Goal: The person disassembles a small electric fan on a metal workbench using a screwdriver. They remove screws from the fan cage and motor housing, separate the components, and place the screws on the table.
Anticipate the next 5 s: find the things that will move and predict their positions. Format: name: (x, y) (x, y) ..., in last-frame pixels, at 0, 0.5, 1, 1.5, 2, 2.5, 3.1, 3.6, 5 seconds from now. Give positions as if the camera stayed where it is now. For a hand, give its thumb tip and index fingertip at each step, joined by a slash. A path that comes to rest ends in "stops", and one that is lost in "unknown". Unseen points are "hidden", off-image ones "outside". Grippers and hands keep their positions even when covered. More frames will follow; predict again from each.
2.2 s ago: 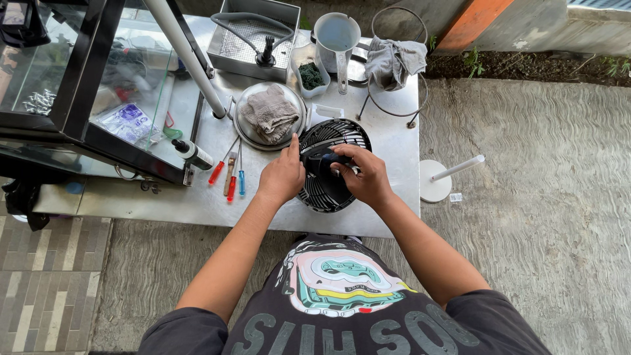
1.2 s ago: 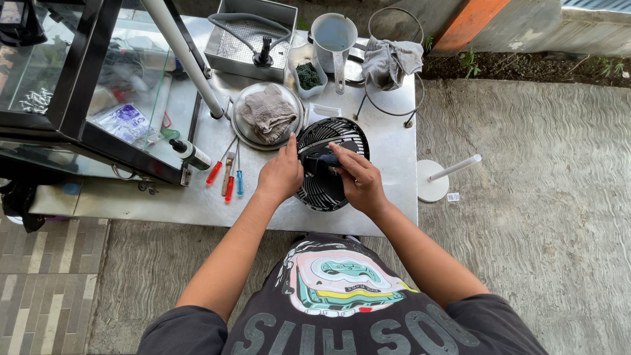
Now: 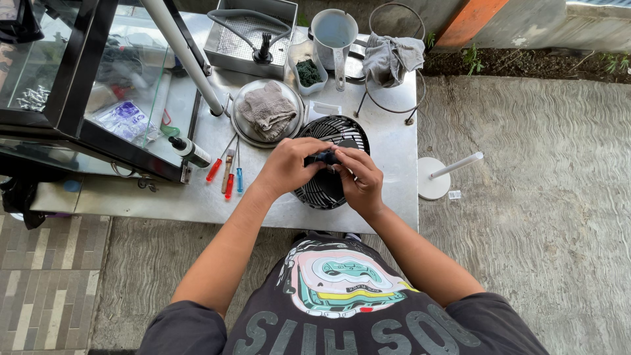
dark blue-handled screwdriver: (324, 157) (329, 157) (324, 157) (326, 158) (328, 156) (326, 160) (328, 162) (329, 161) (379, 139)
left hand: (323, 166)/(330, 147) (325, 166)/(330, 150) (325, 165)/(328, 148) (321, 164)/(329, 149) (327, 165)/(336, 151) (322, 168)/(331, 154) (324, 168)/(332, 154) (321, 165)/(332, 152) (318, 146)/(324, 127)
right hand: (337, 165)/(336, 153) (330, 165)/(337, 151) (333, 167)/(331, 150) (331, 169)/(329, 147) (326, 164)/(332, 148) (330, 171)/(323, 151) (328, 169)/(331, 152) (326, 178)/(333, 148) (398, 144)/(407, 123)

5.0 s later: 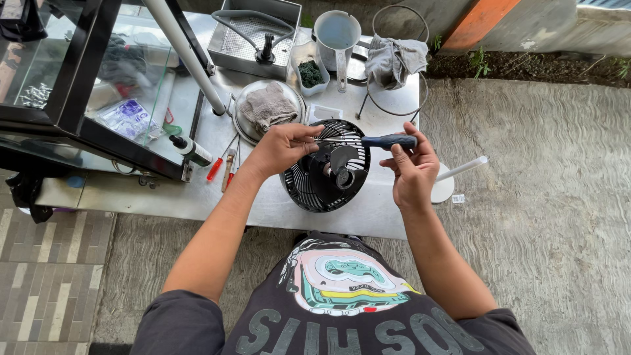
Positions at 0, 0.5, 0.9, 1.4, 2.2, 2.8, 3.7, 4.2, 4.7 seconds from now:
dark blue-handled screwdriver: (375, 141) (419, 144) (399, 156) (378, 163) (323, 183) hidden hidden hidden hidden
small metal screw: (315, 140) (346, 135) (368, 135) (361, 155) (185, 215) (69, 151) outside hidden hidden
left hand: (316, 148)/(321, 129) (342, 141)/(345, 133) (367, 143)/(371, 131) (361, 156)/(357, 154) (186, 217)/(200, 212) outside outside outside (199, 194)/(200, 188)
right hand: (395, 146)/(405, 125) (427, 151)/(435, 143) (394, 180)/(387, 173) (380, 150)/(378, 142) (195, 225)/(180, 219) (78, 151)/(76, 148) outside (82, 119)/(79, 110) (249, 179)/(249, 178)

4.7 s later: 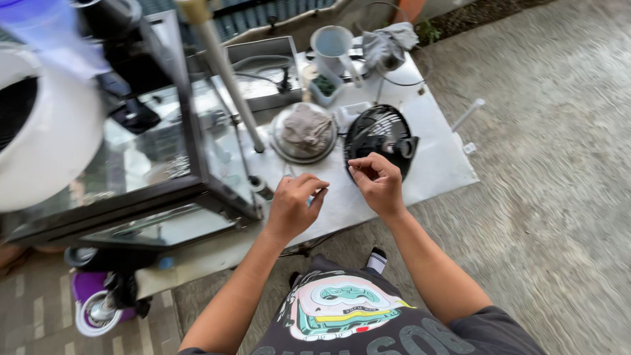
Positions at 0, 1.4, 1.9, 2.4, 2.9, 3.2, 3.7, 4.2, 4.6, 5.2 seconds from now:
small black electric fan: (380, 143) (380, 148) (370, 147) (376, 140) (379, 142) (381, 145) (375, 135) (394, 128) (413, 126) (415, 120)
dark blue-handled screwdriver: hidden (416, 105) (425, 100) (434, 119) (422, 107) (414, 117) (422, 109) (434, 95) (443, 123) (460, 126)
left hand: (324, 193)/(325, 187) (353, 158)/(338, 142) (351, 161)/(327, 158) (362, 157)/(338, 162) (367, 156)/(343, 163) (377, 150)/(351, 160) (384, 155)/(342, 156) (386, 147)/(365, 145) (406, 136)/(388, 126) (414, 127)/(384, 117)
right hand: (352, 168)/(352, 166) (403, 127)/(402, 126) (425, 113)/(425, 102) (427, 130)/(425, 129) (406, 121)/(400, 115) (397, 130)/(395, 129) (407, 126)/(407, 129) (427, 105)/(415, 107) (444, 133)/(427, 131) (451, 141)/(441, 130)

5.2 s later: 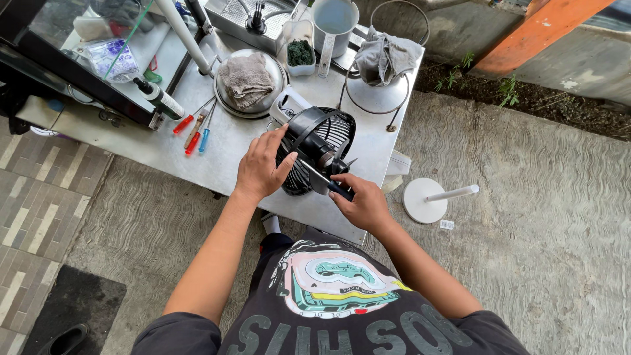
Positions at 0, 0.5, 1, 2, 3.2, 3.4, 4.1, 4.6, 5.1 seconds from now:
dark blue-handled screwdriver: (331, 184) (332, 177) (323, 176) (319, 165) stops
left hand: (297, 153)/(283, 125) (304, 173)/(290, 124) (297, 180)/(291, 121) (293, 179)/(289, 123) (288, 177)/(283, 125) stops
right hand: (332, 196)/(334, 178) (331, 184)/(337, 173) (322, 183)/(326, 169) (319, 180)/(320, 164) (317, 180)/(330, 164) (316, 174)/(327, 168) (315, 177)/(334, 182) (316, 168)/(335, 187) (318, 174)/(334, 173)

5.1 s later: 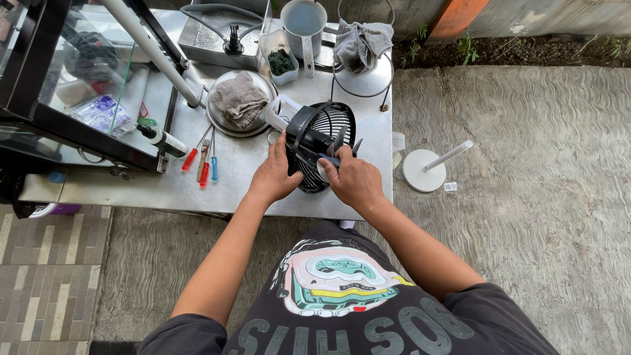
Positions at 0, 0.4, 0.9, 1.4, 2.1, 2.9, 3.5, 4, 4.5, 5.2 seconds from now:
dark blue-handled screwdriver: (326, 159) (325, 159) (324, 158) (325, 158) (324, 159) (327, 163) (336, 164) (395, 142) (365, 169) hidden
left hand: (298, 176)/(280, 130) (301, 175)/(280, 130) (301, 175)/(280, 130) (301, 175)/(280, 130) (301, 174)/(279, 130) (301, 174)/(282, 130) (310, 175)/(281, 130) (299, 158)/(287, 134) (299, 157)/(290, 135) (297, 167)/(285, 135)
right hand: (326, 165)/(340, 161) (332, 170)/(329, 157) (332, 168)/(330, 154) (334, 170)/(328, 152) (328, 161)/(336, 158) (326, 164)/(334, 156) (343, 164)/(350, 161) (399, 146)/(402, 144) (373, 148)/(378, 147) (308, 153)/(309, 150)

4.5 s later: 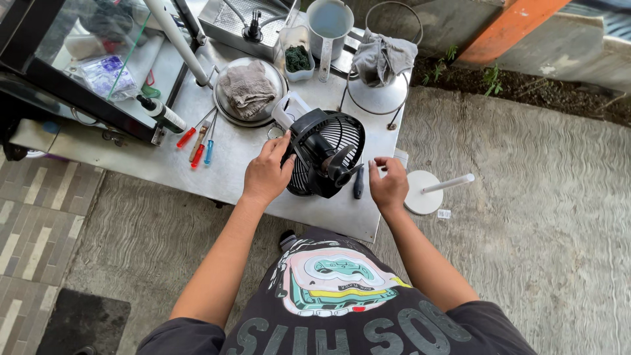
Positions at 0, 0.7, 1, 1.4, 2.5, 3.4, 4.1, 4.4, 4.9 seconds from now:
small black electric fan: (324, 153) (322, 150) (323, 149) (324, 150) (307, 149) stops
small metal screw: hidden hidden hidden hidden (277, 170) outside outside hidden hidden
left hand: (293, 157)/(288, 132) (289, 166)/(283, 131) (290, 167)/(285, 131) (293, 167)/(287, 131) (272, 176)/(265, 153) outside outside outside (222, 128)/(224, 111)
right hand: (370, 161)/(376, 161) (304, 153)/(307, 150) (305, 152)/(306, 152) (305, 149)/(305, 146) (283, 176)/(284, 170) outside outside (51, 50)/(43, 37) (292, 102)/(293, 94)

